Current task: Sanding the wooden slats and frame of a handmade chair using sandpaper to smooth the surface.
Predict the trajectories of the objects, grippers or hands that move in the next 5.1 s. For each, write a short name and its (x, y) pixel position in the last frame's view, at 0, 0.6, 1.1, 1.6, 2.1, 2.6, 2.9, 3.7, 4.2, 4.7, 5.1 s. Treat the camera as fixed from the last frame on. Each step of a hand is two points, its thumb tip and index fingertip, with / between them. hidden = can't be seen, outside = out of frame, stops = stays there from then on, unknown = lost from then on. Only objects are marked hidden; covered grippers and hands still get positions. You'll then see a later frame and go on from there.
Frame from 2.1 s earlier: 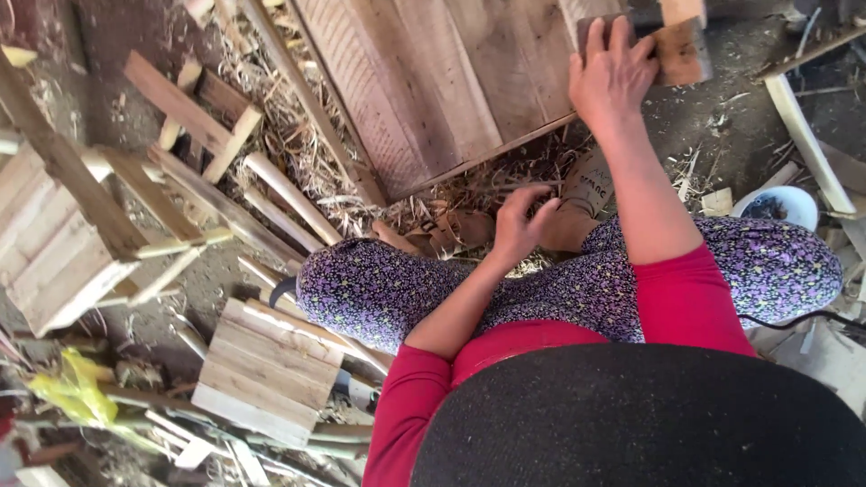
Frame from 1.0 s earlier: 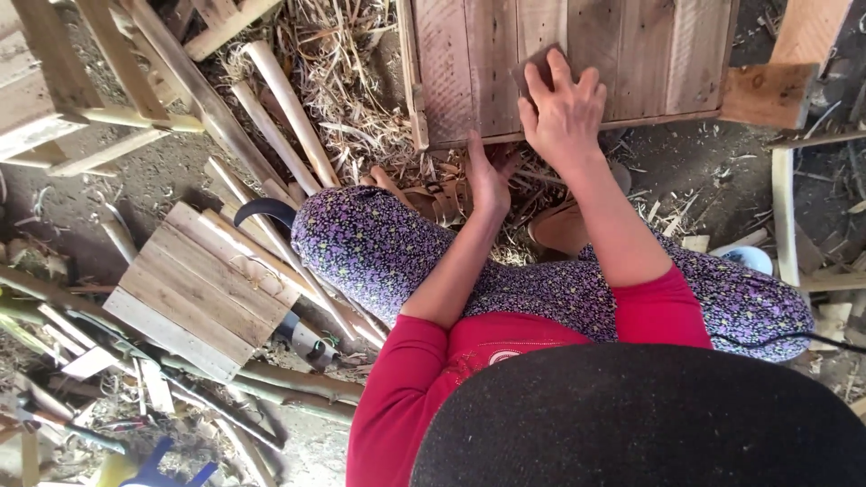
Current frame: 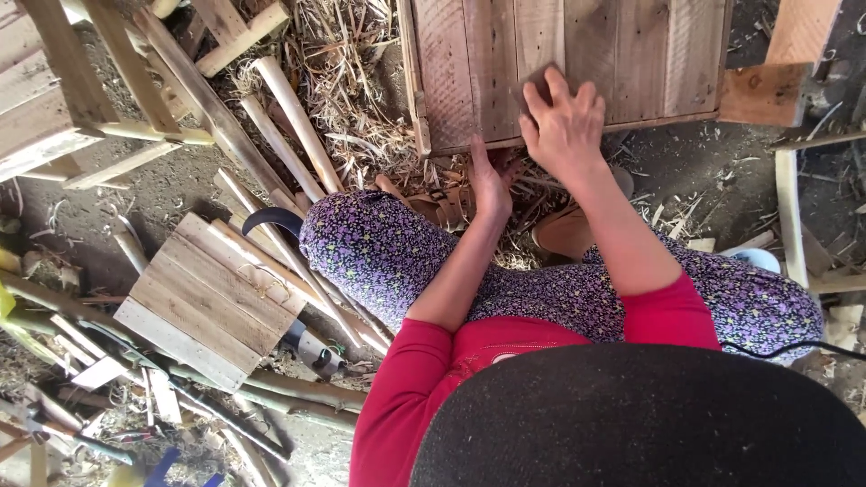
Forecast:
small brown piece of sandpaper: (544, 85) (533, 92) (527, 112) (599, 119) (620, 117) (625, 126) (594, 157) (571, 180) (567, 152) (575, 107) (546, 79)
left hand: (475, 138)/(495, 129) (473, 135)/(497, 129) (464, 138)/(477, 126) (502, 129)/(516, 141) (524, 128)/(529, 138) (576, 156)/(558, 154) (584, 165)/(580, 154) (599, 168)/(571, 166) (600, 143)/(568, 123) (577, 109)/(551, 68) (528, 80)/(521, 43)
right hand: (528, 115)/(531, 86) (517, 121)/(519, 93) (513, 141)/(510, 117) (584, 136)/(594, 113) (597, 133)/(609, 112) (613, 137)/(625, 113) (624, 149)/(607, 141) (575, 158)/(561, 164) (564, 173)/(558, 160) (593, 137)/(583, 107) (572, 113)/(543, 94)

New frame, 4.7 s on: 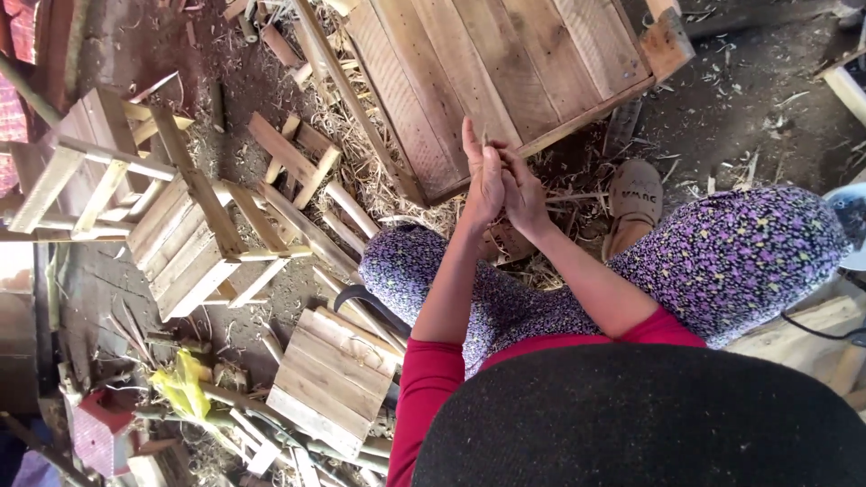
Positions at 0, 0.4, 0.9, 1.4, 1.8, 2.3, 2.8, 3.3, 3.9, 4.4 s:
small brown piece of sandpaper: (486, 146) (456, 133) (470, 138) (474, 149) (478, 139) (483, 145) (503, 72) (496, 20) (508, 25) outside
left hand: (486, 147)/(466, 122) (445, 139)/(438, 112) (452, 136)/(457, 110) (453, 146)/(461, 134) (478, 138)/(481, 129) (495, 162)/(483, 130) (502, 95)/(495, 61) (495, 40)/(490, 23) (508, 34)/(505, 31) outside
right hand: (501, 165)/(491, 144) (474, 154)/(453, 146) (470, 175)/(476, 166) (478, 185)/(479, 170) (482, 173)/(486, 170) (480, 168)/(486, 175) outside outside outside outside

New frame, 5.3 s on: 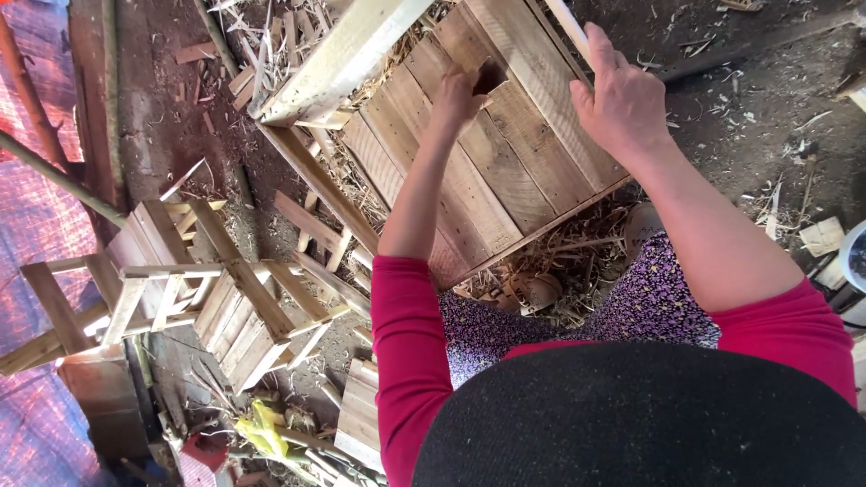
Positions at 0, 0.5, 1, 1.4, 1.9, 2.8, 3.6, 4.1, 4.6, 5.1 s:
small brown piece of sandpaper: (489, 77) (492, 78) (471, 49) (485, 79) (470, 56) (487, 93) (490, 99) (478, 66) (509, 60) (507, 62)
left hand: (485, 97)/(478, 92) (489, 102)/(482, 88) (473, 71)/(456, 49) (483, 95)/(478, 69) (464, 79)/(461, 56) (486, 119)/(478, 84) (484, 122)/(480, 98) (474, 83)/(464, 54) (510, 79)/(512, 42) (507, 70)/(500, 64)
right hand: (582, 75)/(596, 22) (584, 75)/(596, 24) (579, 81)/(593, 29) (576, 83)/(590, 30) (577, 82)/(590, 33) (574, 88)/(589, 34) (571, 84)/(588, 33) (573, 87)/(586, 39) (572, 84)/(584, 36) (566, 85)/(578, 34)

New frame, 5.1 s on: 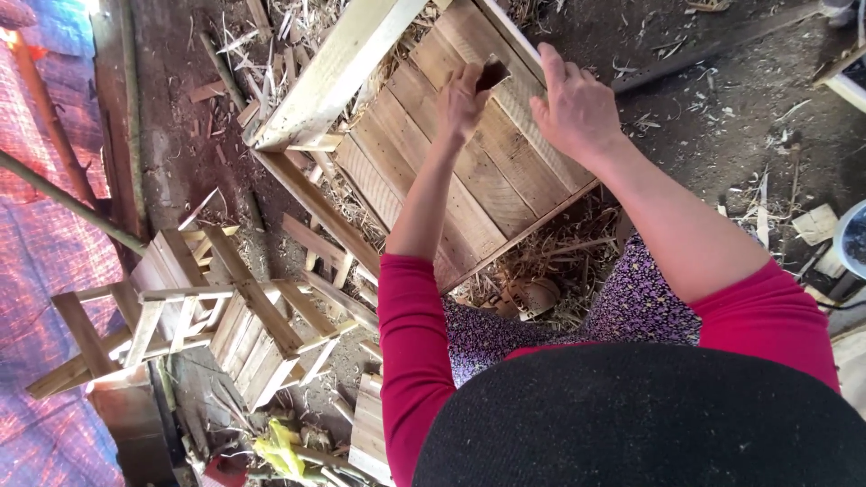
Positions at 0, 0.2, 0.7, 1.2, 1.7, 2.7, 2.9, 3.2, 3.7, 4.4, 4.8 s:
small brown piece of sandpaper: (491, 76) (480, 47) (489, 68) (483, 44) (471, 29) (513, 82) (526, 119) (505, 78) (523, 104) (479, 39) (531, 115)
left hand: (492, 83)/(485, 78) (476, 57)/(475, 49) (489, 79)/(492, 72) (484, 58)/(482, 41) (470, 43)/(466, 29) (512, 90)/(517, 83) (533, 132)/(528, 111) (510, 90)/(502, 75) (532, 109)/(537, 88) (474, 50)/(474, 43) (542, 125)/(533, 110)
right hand: (541, 91)/(545, 44) (541, 90)/(547, 45) (539, 91)/(546, 43) (542, 90)/(549, 42) (538, 91)/(544, 47) (543, 85)/(549, 50) (545, 90)/(550, 48) (545, 88)/(550, 46) (547, 85)/(552, 52) (544, 86)/(551, 47) (554, 78)/(557, 39)

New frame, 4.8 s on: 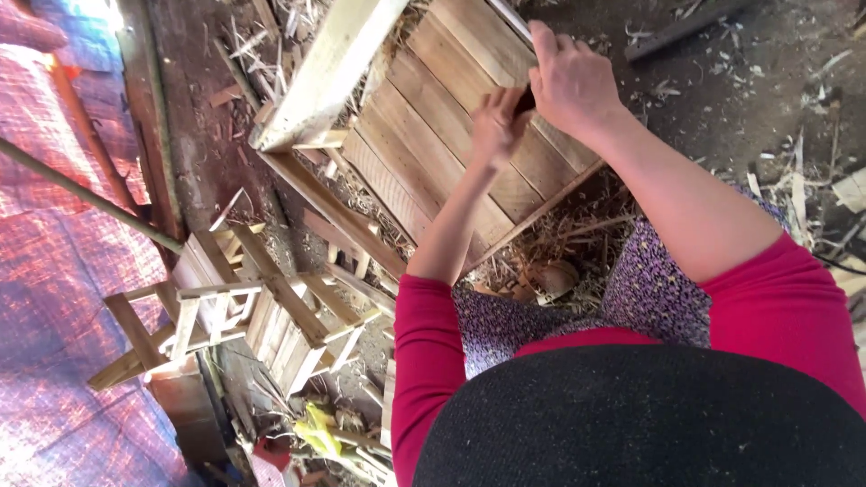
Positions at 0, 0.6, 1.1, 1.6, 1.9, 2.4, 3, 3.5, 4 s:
small brown piece of sandpaper: (525, 100) (549, 120) (462, 129) (454, 155) (479, 188) (448, 157) (454, 143) (457, 148) (453, 172)
left hand: (537, 110)/(526, 95) (562, 123)/(553, 95) (466, 137)/(460, 130) (457, 162)/(452, 148) (479, 203)/(475, 176) (455, 164)/(447, 161) (463, 142)/(459, 146) (455, 154)/(446, 150) (453, 172)/(454, 163)
right hand: (542, 63)/(541, 21) (547, 58)/(544, 7) (547, 58)/(556, 31) (551, 53)/(560, 38) (548, 51)/(553, 21) (557, 57)/(561, 10) (559, 53)/(567, 27) (558, 51)/(567, 40) (562, 51)/(563, 27)

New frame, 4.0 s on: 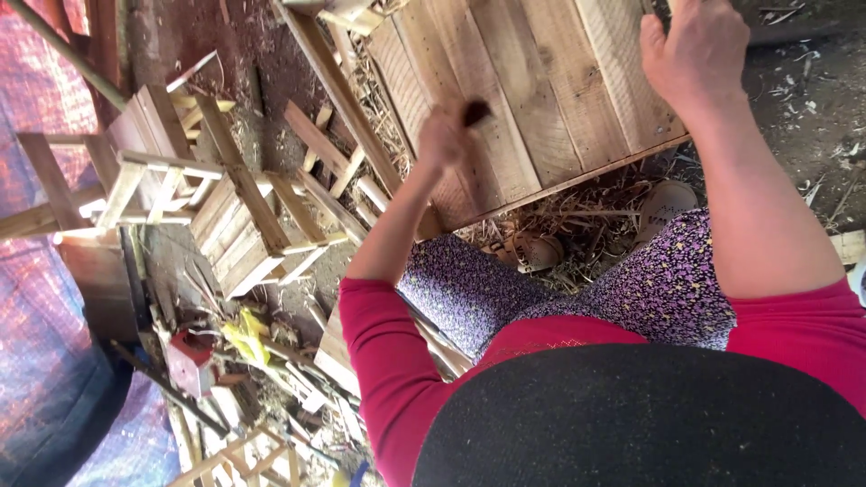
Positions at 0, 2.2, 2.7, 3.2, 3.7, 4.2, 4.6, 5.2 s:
small brown piece of sandpaper: (474, 112) (451, 150) (416, 150) (432, 146) (458, 141) (506, 109) (506, 74) (473, 118)
left hand: (475, 112)/(478, 103) (468, 166)/(434, 153) (427, 159)/(413, 138) (426, 149)/(425, 141) (457, 147)/(459, 143) (363, 121)/(342, 99) (332, 131)/(294, 117) (316, 121)/(298, 108)

